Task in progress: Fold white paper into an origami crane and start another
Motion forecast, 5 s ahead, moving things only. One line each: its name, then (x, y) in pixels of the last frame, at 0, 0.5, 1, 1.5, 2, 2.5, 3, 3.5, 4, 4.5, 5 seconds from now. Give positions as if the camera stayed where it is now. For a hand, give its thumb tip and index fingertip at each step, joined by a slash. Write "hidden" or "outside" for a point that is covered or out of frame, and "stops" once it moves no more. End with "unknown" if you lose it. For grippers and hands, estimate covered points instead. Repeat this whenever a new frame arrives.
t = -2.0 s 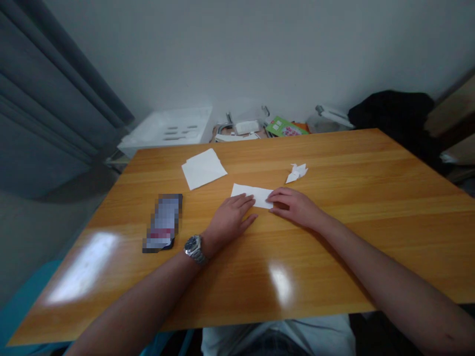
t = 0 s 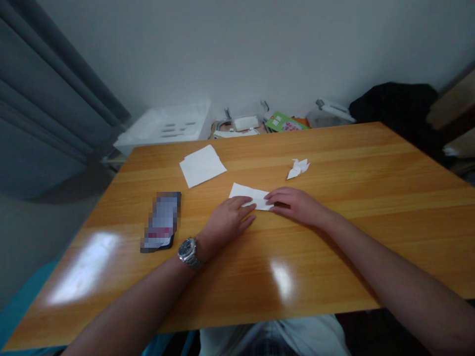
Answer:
folded white paper sheet: (252, 197) (250, 198) (256, 201) stops
left hand: (254, 217)/(256, 207) (254, 209)/(252, 209) (262, 225)/(265, 214) (265, 229)/(271, 214) (264, 228)/(269, 213) (263, 228)/(268, 216) (261, 224)/(267, 215) stops
right hand: (271, 208)/(267, 208) (271, 215)/(265, 207) (274, 198)/(270, 199) (274, 198)/(275, 199) (272, 197)/(275, 198) (270, 198)/(276, 197) stops

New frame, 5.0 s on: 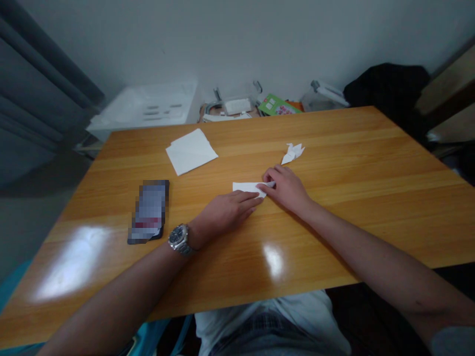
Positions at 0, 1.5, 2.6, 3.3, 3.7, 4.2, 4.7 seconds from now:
left hand: (253, 210)/(262, 202) (250, 213)/(261, 204) (252, 207)/(257, 197) stops
right hand: (259, 185)/(266, 184) (258, 185)/(265, 182) (266, 184)/(261, 178) (264, 197)/(256, 193) (263, 197)/(255, 193) (263, 198)/(255, 194) (270, 189)/(261, 181)

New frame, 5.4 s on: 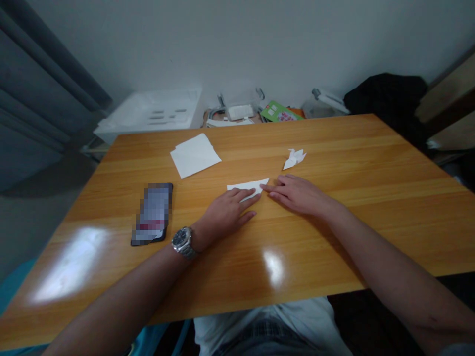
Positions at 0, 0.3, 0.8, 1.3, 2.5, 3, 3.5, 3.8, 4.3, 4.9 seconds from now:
white origami crane: (295, 158) (295, 158) (295, 158) (295, 158) (295, 158) (295, 158) (303, 151) stops
left hand: (255, 213)/(260, 196) (255, 213)/(260, 196) (255, 214)/(259, 197) (255, 213)/(258, 198) (253, 214)/(258, 198) (253, 214)/(258, 198) (251, 216)/(258, 199) (250, 218)/(258, 201) (250, 218)/(259, 201) (247, 216)/(255, 208)
right hand: (272, 194)/(262, 187) (276, 185)/(269, 179) (270, 198)/(257, 191) (273, 191)/(263, 185) (269, 195)/(258, 188) (270, 203)/(257, 194) (275, 184)/(267, 176) (275, 185)/(268, 176) (269, 197)/(258, 188) (268, 202)/(257, 189)

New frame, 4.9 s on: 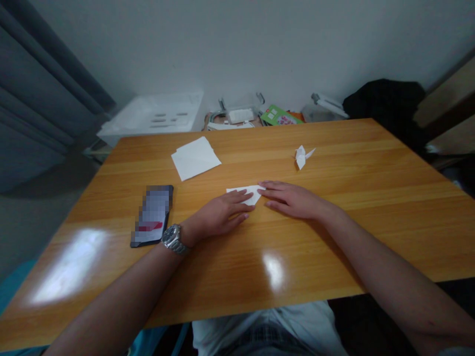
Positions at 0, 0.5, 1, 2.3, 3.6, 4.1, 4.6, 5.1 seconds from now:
left hand: (247, 218)/(255, 210) (247, 217)/(253, 204) (249, 216)/(255, 202) (249, 207)/(249, 205) (243, 197)/(243, 191) (249, 208)/(252, 197) (248, 206)/(249, 198) (250, 211)/(252, 205)
right hand: (268, 204)/(257, 192) (267, 204)/(256, 193) (270, 198)/(260, 195) (268, 199)/(264, 201) (267, 190)/(260, 186) (267, 193)/(260, 186) (267, 216)/(259, 206) (268, 200)/(264, 201)

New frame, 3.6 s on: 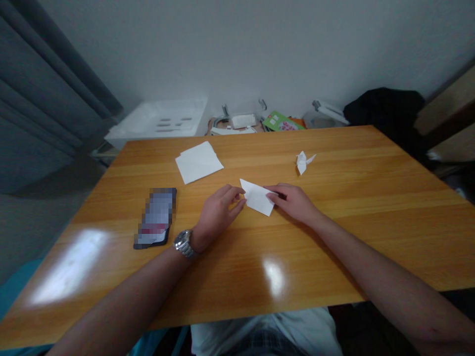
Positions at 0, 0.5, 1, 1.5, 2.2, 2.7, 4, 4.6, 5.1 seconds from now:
left hand: (244, 201)/(244, 195) (250, 212)/(253, 201) (249, 210)/(251, 202) (251, 215)/(254, 209) (254, 224)/(263, 213) (254, 225)/(262, 212) (255, 228)/(264, 215) stops
right hand: (268, 194)/(261, 191) (269, 197)/(262, 190) (268, 220)/(260, 210) (269, 204)/(266, 206) (268, 198)/(267, 199) (273, 198)/(270, 201) (265, 198)/(270, 198) stops

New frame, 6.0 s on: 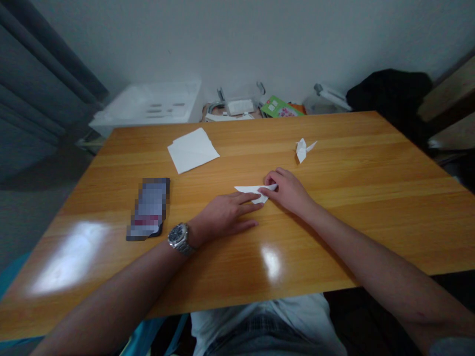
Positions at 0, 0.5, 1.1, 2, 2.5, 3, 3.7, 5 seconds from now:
left hand: (255, 224)/(264, 206) (256, 225)/(264, 206) (253, 220)/(258, 200) (250, 214)/(258, 200) (252, 216)/(259, 198) (252, 217)/(259, 198) (252, 216)/(259, 198) (253, 216)/(257, 194)
right hand: (261, 189)/(267, 187) (261, 189)/(267, 187) (265, 186)/(260, 177) (267, 199)/(258, 198) (270, 201)/(258, 197) (277, 188)/(267, 183) (280, 186)/(269, 180) (277, 185)/(269, 180)

